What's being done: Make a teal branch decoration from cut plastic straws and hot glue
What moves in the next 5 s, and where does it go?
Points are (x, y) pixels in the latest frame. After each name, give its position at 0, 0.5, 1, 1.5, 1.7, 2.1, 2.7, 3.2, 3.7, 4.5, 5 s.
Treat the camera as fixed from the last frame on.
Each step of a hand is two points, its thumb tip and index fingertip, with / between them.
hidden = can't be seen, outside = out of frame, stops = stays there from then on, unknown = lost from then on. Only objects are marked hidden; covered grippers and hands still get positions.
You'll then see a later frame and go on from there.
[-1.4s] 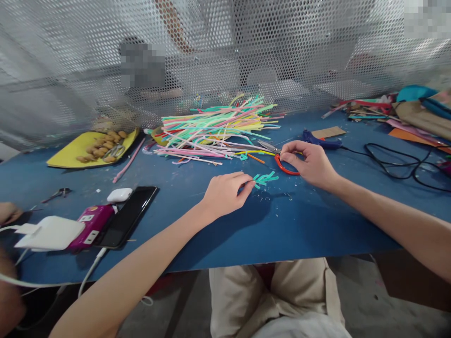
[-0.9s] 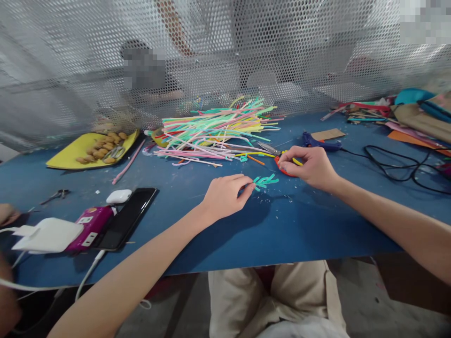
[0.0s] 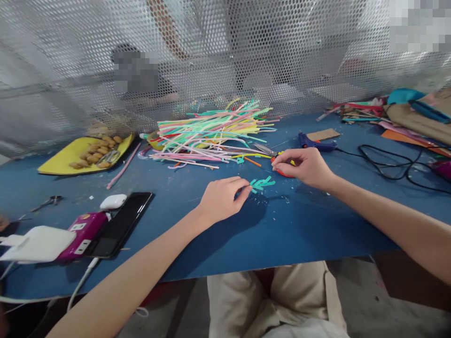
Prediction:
teal straw branch: (261, 184) (261, 179) (258, 182) (252, 199) (252, 200) stops
left hand: (249, 189)/(247, 191) (248, 185)/(246, 190) (246, 178)/(247, 179) (245, 178)/(248, 172) (243, 178)/(249, 174) (242, 179)/(248, 176) (241, 178)/(246, 179) (239, 175)/(242, 176) (241, 181)/(248, 179) (241, 179)/(245, 181) (237, 174)/(234, 181)
right hand: (276, 168)/(274, 168) (274, 170)/(267, 168) (271, 179)/(263, 163) (269, 196)/(250, 175) (268, 199)/(248, 176) (268, 201)/(247, 177) (267, 202)/(247, 179) (268, 203)/(247, 180) (268, 204)/(247, 180) (267, 206)/(246, 182) (267, 204)/(248, 174)

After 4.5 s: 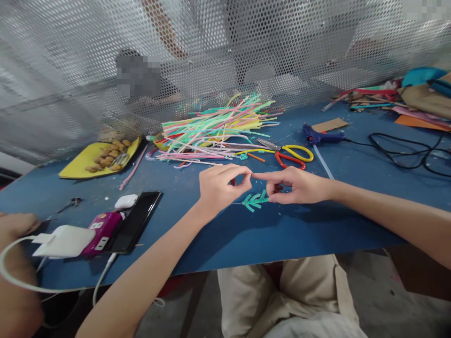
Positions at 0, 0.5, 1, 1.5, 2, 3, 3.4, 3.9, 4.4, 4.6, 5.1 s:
teal straw branch: (255, 200) (256, 199) (258, 181) (260, 184) (258, 183) (258, 178) (258, 181) (254, 176) (250, 167) (251, 163) (252, 160)
small bent teal straw piece: (243, 157) (243, 157) (243, 157) (243, 157) hidden hidden (264, 169) (263, 168) (261, 160) (260, 157) hidden
left hand: (245, 175)/(249, 176) (240, 170)/(238, 177) (250, 185)/(248, 189) (252, 189)/(246, 199) (249, 188)/(244, 197) (247, 185)/(237, 195) (249, 188)/(238, 196) (245, 184)/(234, 194) (243, 176)/(236, 193) (242, 172)/(237, 188) (243, 170)/(237, 188)
right hand: (271, 200)/(249, 177) (272, 199)/(251, 169) (271, 181)/(263, 143) (263, 159)/(261, 154) (245, 157)/(245, 157) (268, 161)/(272, 160) (265, 173)/(264, 165) (267, 166)/(264, 165) (272, 153)/(273, 155) (269, 154)/(273, 156) (266, 158)/(272, 163)

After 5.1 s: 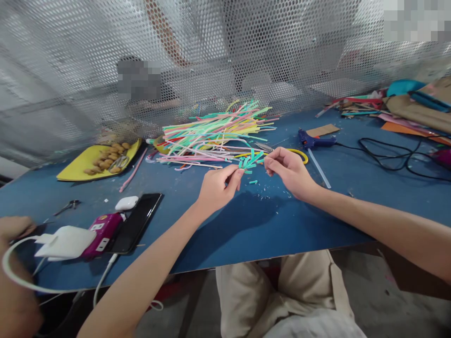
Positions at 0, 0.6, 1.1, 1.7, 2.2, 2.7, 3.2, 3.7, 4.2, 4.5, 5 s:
left hand: (242, 171)/(237, 188) (244, 173)/(238, 189) (245, 174)/(238, 188) (244, 174)/(237, 188) (245, 175)/(238, 188) (246, 175)/(239, 187) (246, 175)/(238, 189) (247, 175)/(240, 187) (243, 173)/(240, 180) (239, 168)/(237, 156) (238, 162)/(242, 161)

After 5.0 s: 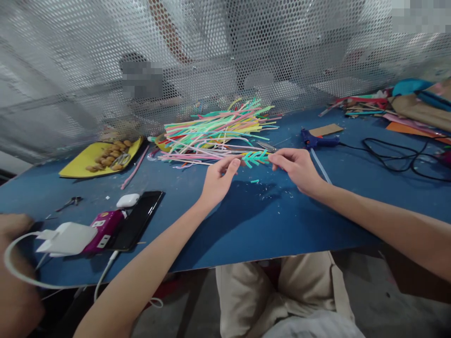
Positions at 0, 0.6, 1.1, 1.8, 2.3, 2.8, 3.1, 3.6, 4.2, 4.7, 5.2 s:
teal straw branch: (255, 159) (254, 174) (253, 174) (251, 174) (254, 156) (253, 163) (255, 168) (256, 165) (246, 149) (224, 137) (227, 140)
red and yellow scissors: (278, 151) (278, 151) (278, 151) (278, 151) (278, 151) (278, 151) (278, 151) (278, 151) (278, 153) (280, 153) (267, 164)
left hand: (240, 161)/(243, 160) (244, 165)/(243, 178) (243, 164)/(239, 179) (241, 162)/(243, 171) (248, 169)/(249, 172) (234, 166)/(233, 154) (241, 172)/(240, 168) (247, 172)/(246, 181) (240, 159)/(244, 168) (225, 155)/(225, 163) (218, 154)/(219, 164)
right hand: (268, 157)/(273, 169) (261, 172)/(262, 178) (261, 176)/(263, 180) (259, 181)/(264, 187) (260, 172)/(260, 179) (262, 172)/(265, 182) (267, 165)/(270, 177) (272, 157)/(275, 170) (283, 160)/(289, 153) (276, 163)/(294, 164) (277, 167)/(268, 188)

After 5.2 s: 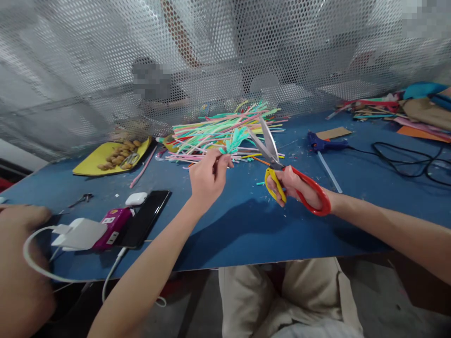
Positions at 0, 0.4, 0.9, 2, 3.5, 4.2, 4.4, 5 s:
teal straw branch: (235, 142) (243, 146) (244, 148) (242, 148) (240, 149) (241, 150) (246, 153) (260, 166)
red and yellow scissors: (276, 166) (274, 170) (275, 168) (274, 168) (274, 173) (277, 160) (285, 153) (287, 151)
left hand: (227, 155)/(227, 165) (232, 159)/(232, 165) (234, 160)/(233, 166) (232, 160)/(230, 165) (230, 161)/(228, 163) (230, 161)/(228, 164) (235, 161)/(234, 167) (250, 173)/(246, 177)
right hand: (285, 169)/(275, 190) (284, 169)/(279, 196) (280, 166)/(280, 194) (277, 171)/(280, 194) (272, 180)/(286, 203) (277, 166)/(282, 188) (277, 161)/(277, 174) (270, 174)/(278, 167)

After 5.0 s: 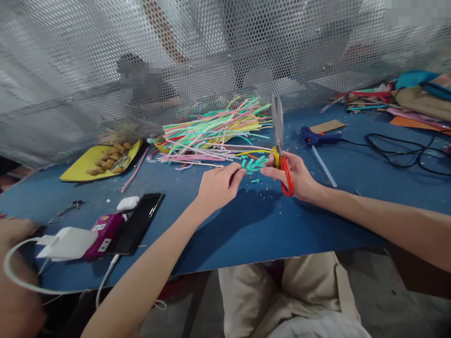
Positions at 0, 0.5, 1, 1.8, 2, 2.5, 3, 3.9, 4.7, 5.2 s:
teal straw branch: (253, 164) (250, 163) (256, 175) (255, 178) (255, 180) (258, 183) (258, 183) (245, 160) stops
left hand: (243, 172)/(239, 176) (239, 171)/(236, 175) (244, 178)/(241, 184) (247, 180)/(243, 183) (247, 180)/(244, 182) (249, 183)/(247, 183) (249, 184)/(247, 185) (232, 165)/(232, 169) (233, 166)/(231, 171) (234, 167)/(231, 174)
right hand: (263, 172)/(271, 164) (268, 161)/(272, 161) (277, 156)/(274, 153) (262, 179)/(262, 180) (262, 182)/(263, 184) (263, 186)/(263, 188) (264, 186)/(263, 181) (282, 140)/(279, 149) (271, 162)/(270, 167) (272, 174)/(287, 183)

